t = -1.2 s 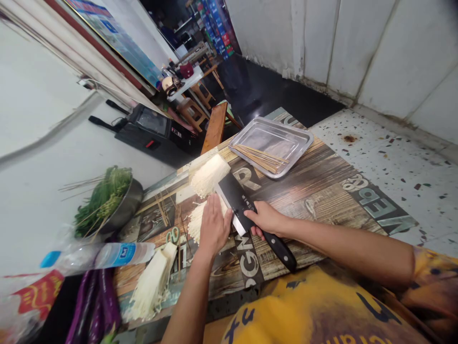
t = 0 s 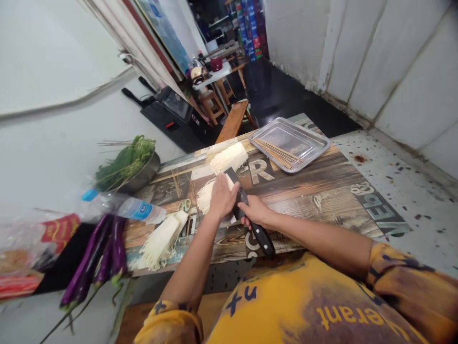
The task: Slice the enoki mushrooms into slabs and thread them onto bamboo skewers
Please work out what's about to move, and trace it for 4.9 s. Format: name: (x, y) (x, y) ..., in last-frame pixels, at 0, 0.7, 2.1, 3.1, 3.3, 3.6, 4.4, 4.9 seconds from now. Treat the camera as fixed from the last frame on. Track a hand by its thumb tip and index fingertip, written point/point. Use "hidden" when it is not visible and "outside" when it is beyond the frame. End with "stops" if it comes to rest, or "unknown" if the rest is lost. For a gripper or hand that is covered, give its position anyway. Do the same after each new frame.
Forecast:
black-handled cleaver: (245, 204) (184, 222) (286, 207) (285, 204) (284, 204) (284, 204) (283, 203) (279, 205)
enoki mushroom slab: (215, 192) (147, 223) (163, 238) stops
left hand: (238, 182)/(226, 173) (172, 200)/(156, 191) (255, 204)/(252, 176) (259, 195)/(255, 176) unknown
right hand: (239, 204)/(238, 205) (176, 226)/(178, 231) (286, 204)/(287, 207) (285, 206)/(286, 209) (285, 207)/(286, 209) (285, 206)/(287, 209) (284, 206)/(285, 208) (278, 207)/(279, 208)

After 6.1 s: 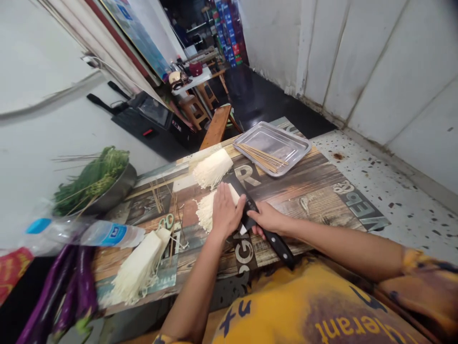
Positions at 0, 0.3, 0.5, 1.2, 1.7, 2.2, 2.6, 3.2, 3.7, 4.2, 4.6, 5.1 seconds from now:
black-handled cleaver: (250, 212) (249, 218) (240, 198) (167, 247) (267, 191) (268, 206) (265, 205) (264, 205) (263, 205) (263, 207) (261, 207) (254, 206)
enoki mushroom slab: (216, 204) (214, 204) (197, 187) (135, 263) (139, 264) stops
left hand: (242, 196)/(227, 184) (241, 194)/(225, 179) (232, 178)/(209, 159) (158, 232)/(150, 231) (234, 208)/(213, 186) (239, 205)/(227, 185) (238, 200)/(230, 182) (238, 200)/(229, 183) unknown
right hand: (248, 213)/(247, 217) (238, 208)/(239, 211) (226, 197)/(234, 201) (159, 244)/(160, 248) (264, 189)/(268, 192) (268, 204)/(269, 206) (265, 205)/(266, 208) (264, 206)/(265, 208) (264, 207)/(264, 208) (264, 208)/(263, 209) (260, 206)/(261, 209) (251, 207)/(253, 210)

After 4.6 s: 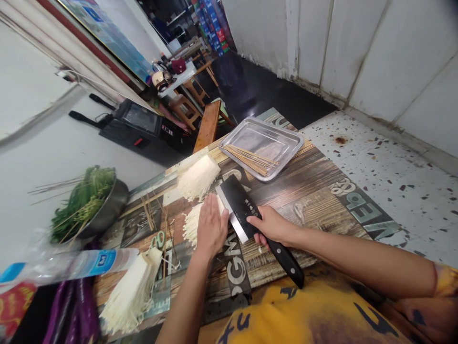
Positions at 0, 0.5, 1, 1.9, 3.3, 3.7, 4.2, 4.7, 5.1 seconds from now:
black-handled cleaver: (250, 220) (242, 219) (227, 213) (162, 226) (266, 224) (257, 224) stops
enoki mushroom slab: hidden (202, 219) (201, 216) (119, 220) (128, 290) stops
left hand: (225, 211)/(216, 194) (226, 211)/(214, 193) (223, 206)/(210, 194) (157, 198)/(128, 178) (221, 219)/(211, 194) (226, 221)/(213, 196) (226, 216)/(219, 197) stops
right hand: (248, 218)/(249, 223) (239, 220)/(241, 224) (227, 218)/(227, 225) (143, 233)/(170, 236) (264, 222)/(266, 224) (257, 224)/(259, 226) stops

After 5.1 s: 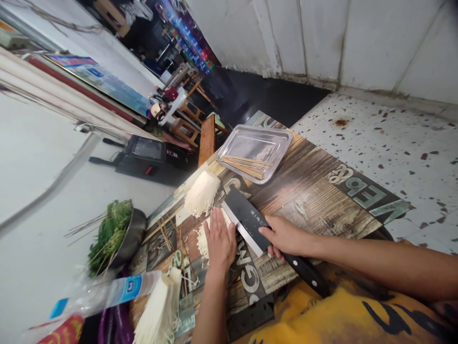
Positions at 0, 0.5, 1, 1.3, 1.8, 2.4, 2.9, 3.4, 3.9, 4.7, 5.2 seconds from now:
black-handled cleaver: (259, 228) (258, 228) (258, 229) (258, 229) (249, 226) (245, 236) (239, 243) (164, 261) (164, 305) (257, 221) (259, 231)
enoki mushroom slab: hidden hidden hidden hidden hidden (211, 233) (211, 234) (133, 256) (149, 316) (154, 316) (154, 316)
right hand: (260, 229)/(261, 232) (261, 230)/(261, 233) (261, 230)/(262, 233) (260, 231)/(261, 234) (249, 224)/(248, 229) (241, 234)/(240, 239) (232, 242)/(230, 244) (147, 266)/(170, 267) (156, 307)/(155, 315) (257, 218)/(260, 221) (260, 233)/(260, 236)

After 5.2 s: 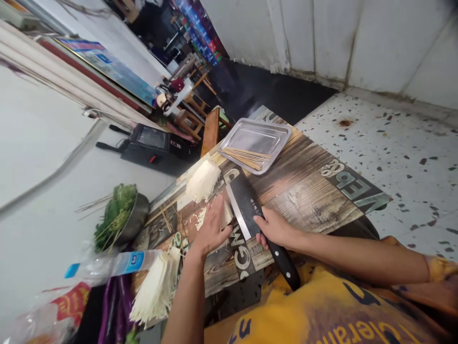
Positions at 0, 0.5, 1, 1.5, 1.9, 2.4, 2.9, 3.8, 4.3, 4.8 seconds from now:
black-handled cleaver: (253, 216) (250, 222) (249, 222) (248, 222) (242, 218) (241, 225) (238, 230) (246, 222) (237, 221) (184, 236)
enoki mushroom slab: hidden hidden hidden hidden hidden (211, 221) (208, 221) (215, 212) (215, 212) (152, 231)
left hand: (231, 224)/(223, 198) (228, 215)/(222, 197) (229, 214)/(222, 197) (229, 214)/(221, 197) (230, 212)/(220, 196) (230, 212)/(220, 196) (227, 210)/(218, 196) (222, 209)/(215, 197) (226, 211)/(214, 197) (163, 225)/(135, 210)
right hand: (254, 218)/(254, 220) (251, 220)/(252, 223) (250, 222)/(252, 225) (249, 223)/(251, 226) (243, 218)/(242, 223) (237, 223)/(236, 226) (238, 231)/(235, 232) (239, 222)/(244, 221) (231, 219)/(231, 221) (171, 240)/(185, 234)

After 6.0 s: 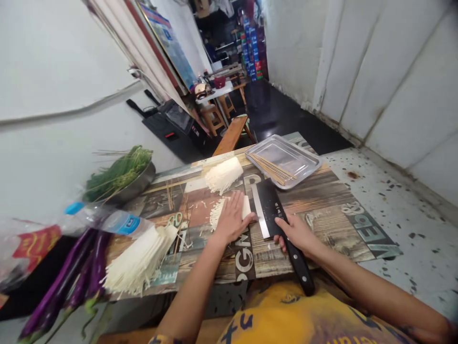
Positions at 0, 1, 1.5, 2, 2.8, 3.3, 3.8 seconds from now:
black-handled cleaver: (276, 221) (271, 222) (269, 222) (265, 227) (254, 229) (235, 204) (164, 251)
enoki mushroom slab: hidden hidden hidden (229, 210) (231, 208) (202, 190) (127, 260)
left hand: (253, 215)/(244, 194) (247, 209)/(244, 193) (247, 208)/(245, 194) (247, 209)/(244, 193) (252, 210)/(242, 190) (235, 193)/(214, 166) (158, 233)/(150, 222)
right hand: (275, 219)/(276, 222) (272, 225)/(272, 226) (271, 226)/(269, 226) (263, 224)/(261, 224) (249, 222)/(245, 221) (229, 210)/(229, 210) (162, 251)/(161, 257)

